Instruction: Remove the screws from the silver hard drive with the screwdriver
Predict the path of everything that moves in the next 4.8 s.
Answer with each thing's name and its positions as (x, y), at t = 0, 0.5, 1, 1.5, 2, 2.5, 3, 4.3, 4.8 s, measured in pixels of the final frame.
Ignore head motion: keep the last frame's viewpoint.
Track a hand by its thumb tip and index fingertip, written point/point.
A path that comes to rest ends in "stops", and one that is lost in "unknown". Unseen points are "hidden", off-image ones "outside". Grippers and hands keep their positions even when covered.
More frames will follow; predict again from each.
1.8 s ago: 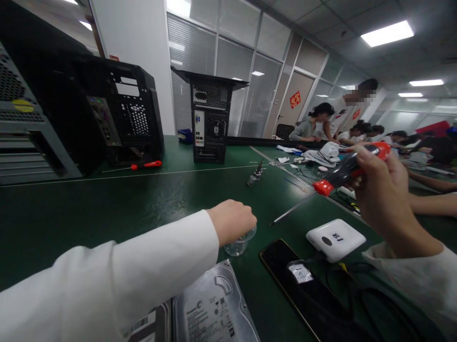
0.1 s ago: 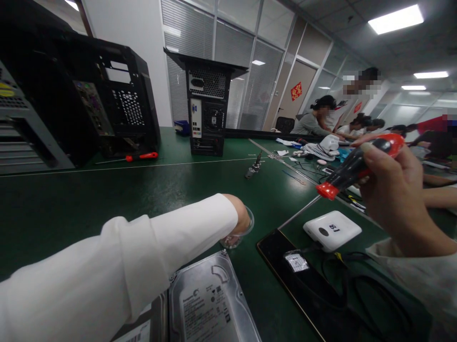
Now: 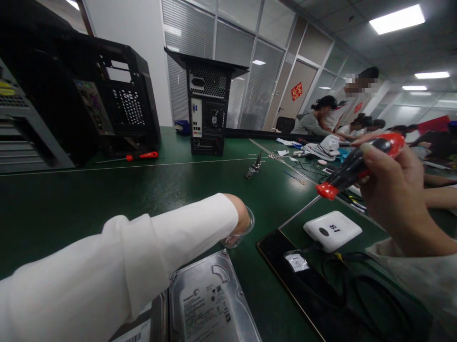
red and black screwdriver: (350, 172) (352, 172) (350, 175) (345, 177) (342, 181) (351, 182) (363, 169) (340, 286) (334, 268)
small metal screw: hidden hidden hidden hidden hidden hidden (235, 219) outside (221, 304)
left hand: (244, 242)/(239, 238) (233, 238)/(235, 245) (230, 245)/(233, 248) (231, 242)/(231, 250) (232, 246)/(237, 249) (236, 229)/(240, 237) (230, 218)/(238, 221) outside (220, 313)/(220, 302)
right hand: (359, 152)/(358, 146) (360, 154)/(359, 147) (356, 156)/(356, 151) (349, 159)/(348, 152) (349, 162)/(346, 156) (361, 157)/(357, 151) (387, 145)/(382, 138) (341, 258)/(329, 230) (343, 242)/(333, 218)

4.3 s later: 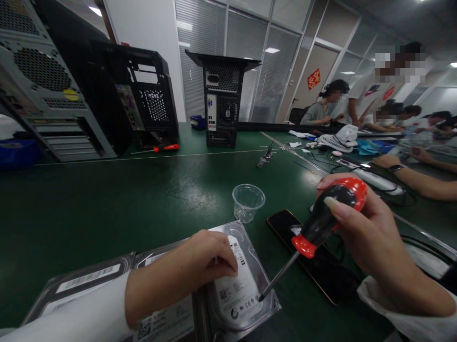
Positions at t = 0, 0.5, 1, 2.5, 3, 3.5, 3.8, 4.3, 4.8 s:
red and black screwdriver: (321, 222) (318, 213) (318, 199) (276, 173) (272, 172) (271, 171) (266, 171) (260, 171) (254, 165)
small metal screw: (236, 274) (237, 247) (242, 221) (237, 218) (233, 200) (232, 198) (230, 197) (227, 197) hidden
left hand: (232, 275)/(236, 280) (236, 252)/(236, 245) (241, 222)/(239, 222) (232, 216)/(235, 219) (220, 222)/(224, 226) (222, 220)/(226, 227) (221, 220)/(225, 228) (220, 221)/(224, 228) (243, 213)/(245, 207)
right hand: (322, 202)/(318, 190) (324, 193)/(322, 181) (321, 183)/(325, 174) (277, 164)/(284, 153) (273, 166)/(279, 154) (271, 164)/(278, 154) (267, 167)/(274, 155) (258, 171)/(266, 155) (248, 174)/(255, 143)

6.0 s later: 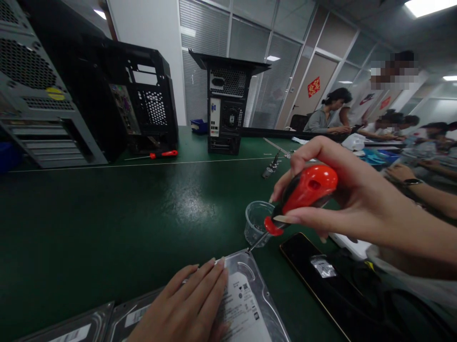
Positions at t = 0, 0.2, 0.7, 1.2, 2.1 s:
red and black screwdriver: (289, 203) (286, 200) (293, 205) (292, 205) (281, 197)
right hand: (285, 219)/(299, 179) (280, 210)/(288, 180) (312, 223)/(299, 187) (309, 223)/(297, 190) (261, 207)/(280, 184)

